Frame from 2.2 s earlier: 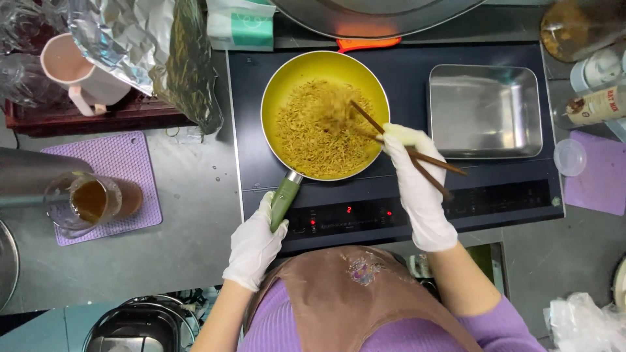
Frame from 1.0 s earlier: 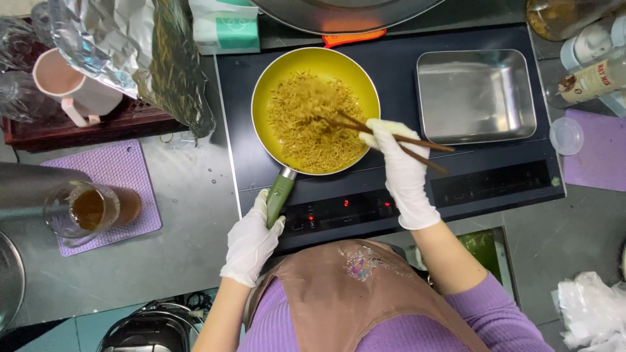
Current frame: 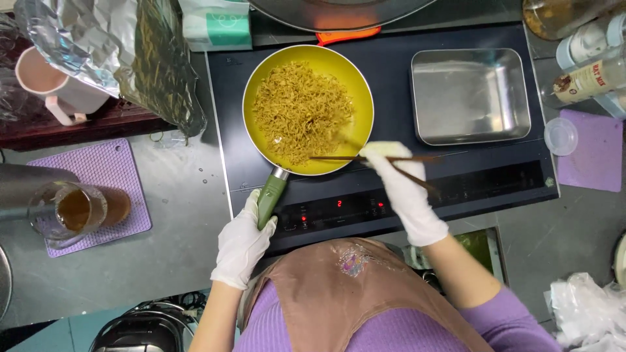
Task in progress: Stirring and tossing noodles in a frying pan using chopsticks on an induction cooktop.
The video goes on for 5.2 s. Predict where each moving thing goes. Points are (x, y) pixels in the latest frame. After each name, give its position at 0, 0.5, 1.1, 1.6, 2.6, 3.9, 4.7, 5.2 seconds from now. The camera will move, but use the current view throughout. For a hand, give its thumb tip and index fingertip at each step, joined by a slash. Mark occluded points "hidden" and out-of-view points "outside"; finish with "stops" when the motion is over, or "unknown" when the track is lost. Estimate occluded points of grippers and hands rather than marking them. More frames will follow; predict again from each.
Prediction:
pair of wooden chopsticks: (383, 159) (354, 109) (377, 145) (368, 159) (373, 126) (322, 135) (357, 118) (353, 127)
yellow noodles: (302, 111) (295, 112) (307, 121) (304, 117) (301, 133) (299, 122) (302, 122) (304, 123)
right hand: (360, 145)/(364, 140) (335, 100)/(344, 91) (357, 132)/(360, 122) (336, 150)/(341, 148) (380, 104)/(380, 100) (323, 122)/(332, 110) (338, 107)/(341, 110) (334, 117)/(341, 116)

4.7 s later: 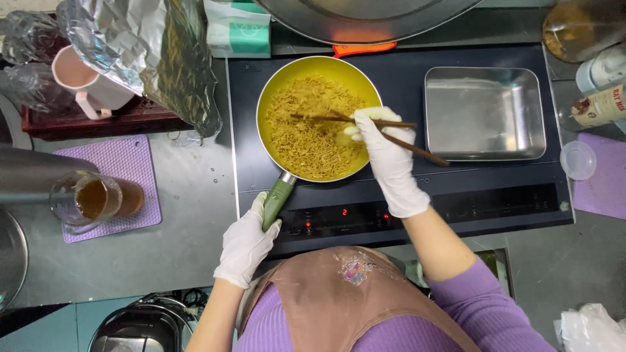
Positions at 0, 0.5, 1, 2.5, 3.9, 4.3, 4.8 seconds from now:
pair of wooden chopsticks: (367, 126) (361, 134) (354, 139) (354, 139) (370, 176) (377, 132) (398, 142)
right hand: (349, 115)/(352, 117) (344, 123)/(351, 123) (335, 137)/(343, 132) (344, 131)/(349, 127) (353, 169)/(362, 164) (361, 129)/(371, 120) (390, 129)/(390, 124)

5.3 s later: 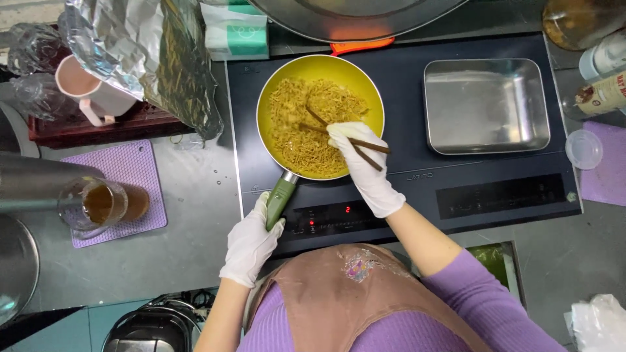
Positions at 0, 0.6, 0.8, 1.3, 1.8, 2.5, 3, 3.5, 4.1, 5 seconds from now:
pair of wooden chopsticks: (344, 138) (383, 154) (388, 157) (388, 162) (392, 160) (369, 163) (382, 139) (386, 140) (373, 150) (336, 129)
yellow noodles: (313, 125) (320, 126) (318, 126) (330, 125) (330, 125) (312, 128) (314, 126) (315, 127) (315, 124) (311, 128)
left hand: (283, 223)/(269, 193) (282, 197)/(265, 175) (281, 174)/(271, 157) (304, 84)/(301, 88) (321, 87)/(322, 95) (355, 210)/(343, 211) (288, 192)/(288, 187) (285, 213)/(262, 191) stops
right hand: (332, 134)/(337, 130) (370, 145)/(373, 143) (374, 148)/(378, 145) (373, 152)/(376, 151) (383, 150)/(384, 150) (360, 155)/(364, 151) (378, 134)/(374, 130) (372, 130)/(374, 124) (354, 143)/(360, 133) (328, 125)/(334, 119)

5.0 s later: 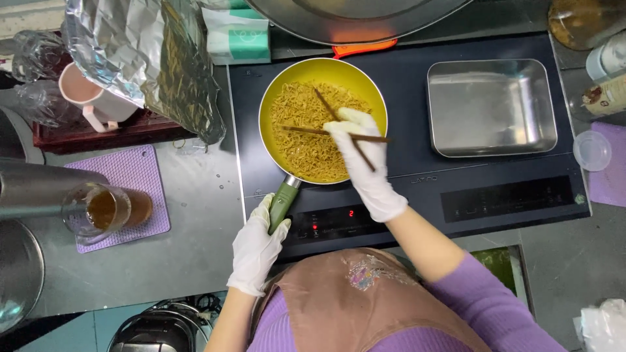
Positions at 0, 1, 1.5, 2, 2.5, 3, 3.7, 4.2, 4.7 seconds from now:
pair of wooden chopsticks: (340, 133) (388, 149) (366, 142) (396, 170) (402, 150) (393, 164) (407, 158) (364, 141) (346, 112)
right hand: (332, 129)/(338, 123) (371, 135)/(376, 129) (348, 133)/(352, 129) (379, 163)/(392, 149) (385, 142)/(389, 137) (378, 151)/(380, 147) (390, 146)/(391, 142) (348, 134)/(353, 129) (337, 102)/(341, 98)

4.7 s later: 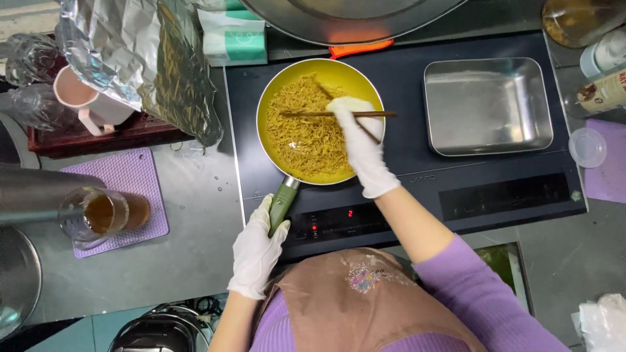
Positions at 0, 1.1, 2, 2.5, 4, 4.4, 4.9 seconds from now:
pair of wooden chopsticks: (344, 113) (389, 145) (398, 167) (400, 149) (356, 124) (380, 137) (343, 181)
yellow noodles: (307, 127) (318, 140) (319, 135) (318, 132) (313, 139) (319, 136) (324, 132)
right hand: (335, 103)/(339, 99) (371, 130)/(371, 123) (387, 153)/(388, 147) (389, 138)/(386, 136) (346, 113)/(349, 107) (363, 121)/(361, 119) (325, 177)/(326, 170)

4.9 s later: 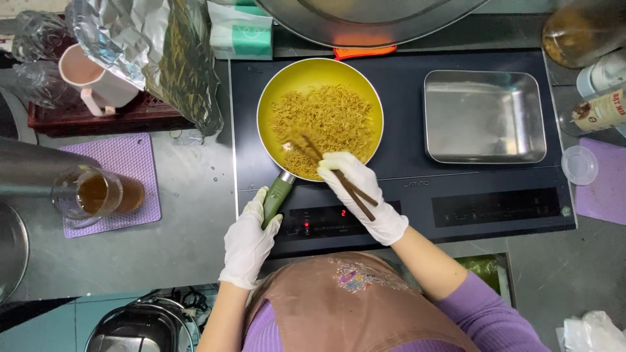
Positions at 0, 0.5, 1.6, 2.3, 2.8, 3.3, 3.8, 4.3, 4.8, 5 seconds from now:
pair of wooden chopsticks: (337, 176) (385, 154) (382, 154) (379, 156) (376, 162) (368, 117) (399, 139) (381, 143) (375, 138) (398, 128)
right hand: (320, 171)/(321, 165) (370, 144)/(375, 136) (358, 141)/(360, 143) (356, 144)/(357, 144) (356, 149)/(360, 147) (349, 107)/(357, 101) (377, 124)/(378, 119) (351, 128)/(352, 126) (352, 122)/(352, 124) (373, 108)/(375, 103)

